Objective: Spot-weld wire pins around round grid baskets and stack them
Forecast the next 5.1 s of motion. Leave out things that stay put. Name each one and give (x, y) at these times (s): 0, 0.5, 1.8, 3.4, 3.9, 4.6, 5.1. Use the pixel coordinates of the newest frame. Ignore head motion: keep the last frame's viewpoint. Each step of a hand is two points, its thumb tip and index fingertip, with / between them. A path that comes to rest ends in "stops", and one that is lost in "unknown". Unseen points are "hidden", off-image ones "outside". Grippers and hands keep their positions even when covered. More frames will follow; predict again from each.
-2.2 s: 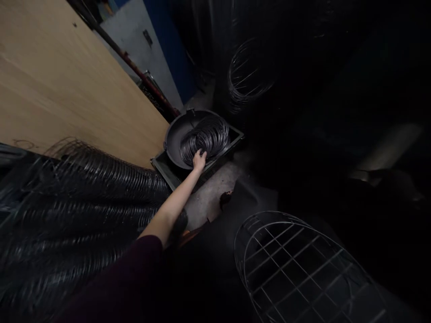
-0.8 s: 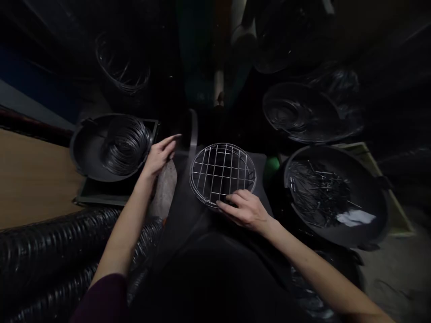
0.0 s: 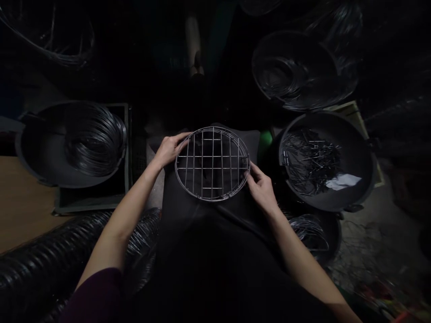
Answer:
round wire grid basket: (213, 163) (216, 161) (213, 163) (200, 127) (213, 147) (212, 129) (206, 141)
left hand: (191, 141)/(193, 134) (190, 141)/(193, 136) (192, 142)/(195, 132) (184, 138)/(161, 64) (207, 166)/(197, 123) (200, 152)/(194, 115) (199, 160)/(197, 127)
right hand: (244, 173)/(244, 160) (232, 194)/(241, 176) (242, 172)/(244, 157) (300, 146)/(300, 143) (292, 149)/(302, 153) (295, 148)/(297, 144) (296, 147)/(293, 147)

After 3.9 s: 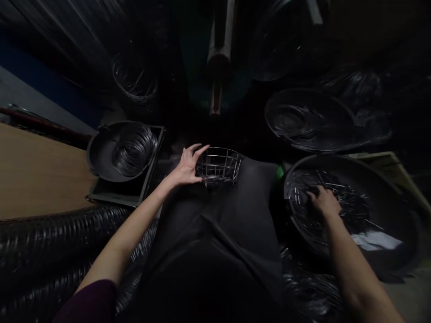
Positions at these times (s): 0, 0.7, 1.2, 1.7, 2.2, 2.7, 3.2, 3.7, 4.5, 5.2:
round wire grid basket: (219, 166) (220, 152) (214, 160) (218, 159) (217, 161) (216, 153) (221, 155) (215, 141) (218, 135) (217, 130)
short wire pin: hidden (308, 183) (305, 185) (245, 149) (241, 153) (236, 158) (228, 165) (213, 148) (216, 142) (217, 128)
left hand: (211, 181)/(209, 146) (207, 168)/(207, 140) (206, 174)/(208, 149) (208, 175)/(209, 149) (208, 175)/(210, 150) (207, 171)/(208, 144) (210, 170)/(215, 145) (203, 155)/(205, 128) (206, 149)/(208, 122) (209, 139)/(208, 114)
right hand: (308, 188)/(319, 194) (300, 183)/(305, 180) (306, 184)/(304, 184) (245, 152)/(243, 151) (236, 162)/(241, 160) (264, 156)/(266, 154) (228, 175)/(226, 166) (213, 153)/(209, 148) (218, 148)/(211, 144) (218, 136)/(213, 131)

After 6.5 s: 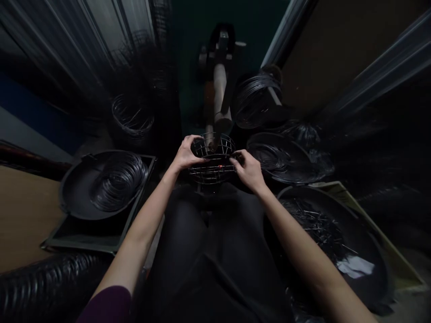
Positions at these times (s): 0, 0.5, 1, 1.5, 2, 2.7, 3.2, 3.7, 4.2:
round wire grid basket: (212, 159) (212, 157) (203, 162) (204, 168) (215, 169) (214, 165) (211, 165) (209, 159) (210, 159)
short wire pin: hidden hidden hidden (208, 178) (215, 172) (213, 164) hidden hidden hidden
left hand: (208, 160)/(203, 140) (208, 155)/(203, 135) (192, 172)/(177, 146) (198, 179)/(196, 160) (208, 181)/(208, 161) (208, 173)/(208, 154) (207, 166)/(206, 146) stops
right hand: (232, 158)/(233, 156) (237, 154)/(233, 157) (245, 203)/(244, 191) (206, 183)/(207, 182) (216, 179)/(212, 169) (219, 172)/(212, 165) (222, 162)/(222, 161) (222, 158)/(223, 156) (224, 158)/(224, 157)

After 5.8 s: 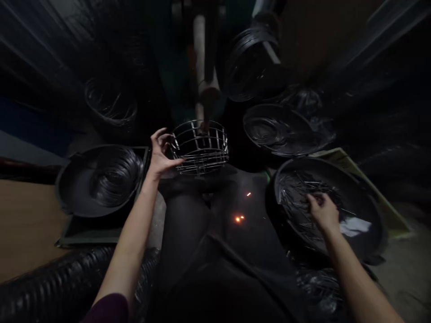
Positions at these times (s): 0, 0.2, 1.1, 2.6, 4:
round wire grid basket: (199, 147) (201, 153) (206, 156) (200, 139) (192, 154)
short wire pin: hidden (268, 168) (209, 158) hidden hidden
left hand: (190, 158)/(165, 127) (197, 164)/(184, 136) (201, 167)/(200, 148) (198, 140)/(191, 119) (185, 163)/(170, 138)

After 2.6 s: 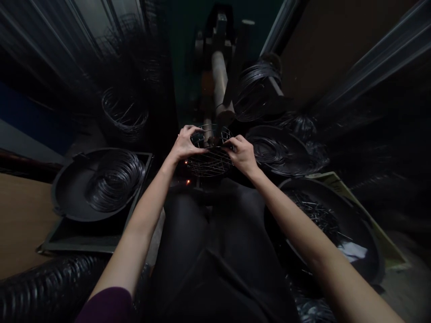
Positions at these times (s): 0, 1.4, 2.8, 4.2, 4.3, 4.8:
round wire grid basket: (209, 153) (201, 165) (213, 163) (209, 141) (207, 143) (204, 163)
left hand: (207, 153)/(203, 133) (194, 173)/(183, 148) (208, 167)/(206, 146) (194, 168)/(185, 130) (193, 169)/(184, 135) (189, 181)/(171, 146)
right hand: (224, 148)/(223, 147) (245, 187)/(244, 169) (222, 163)/(217, 159) (305, 219)/(303, 217) (296, 212)/(296, 210) (292, 195)/(293, 192)

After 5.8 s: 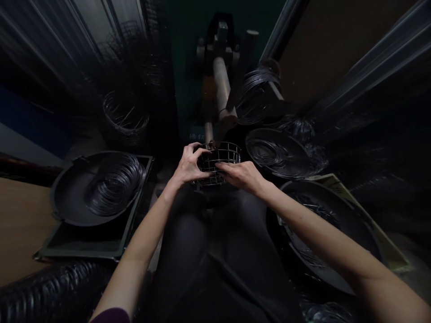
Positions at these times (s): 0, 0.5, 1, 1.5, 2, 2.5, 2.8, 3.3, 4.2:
round wire grid basket: (217, 164) (213, 164) (212, 157) (210, 143) (209, 169) (217, 172) (218, 171) (217, 167) (214, 161)
short wire pin: hidden hidden hidden hidden (326, 226) (220, 177) (218, 174) (215, 166) hidden
left hand: (211, 174)/(210, 154) (210, 166)/(208, 147) (209, 153)/(205, 135) (196, 174)/(189, 139) (195, 185)/(182, 153) (210, 184)/(212, 163) (209, 183)/(210, 162) (208, 175)/(209, 153) (209, 167)/(208, 145)
right hand: (220, 172)/(215, 165) (227, 164)/(225, 162) (221, 148)/(222, 148) (317, 236)/(317, 234) (313, 216)/(326, 224) (222, 181)/(219, 175) (222, 181)/(216, 175) (221, 172)/(213, 166) (226, 161)/(223, 161)

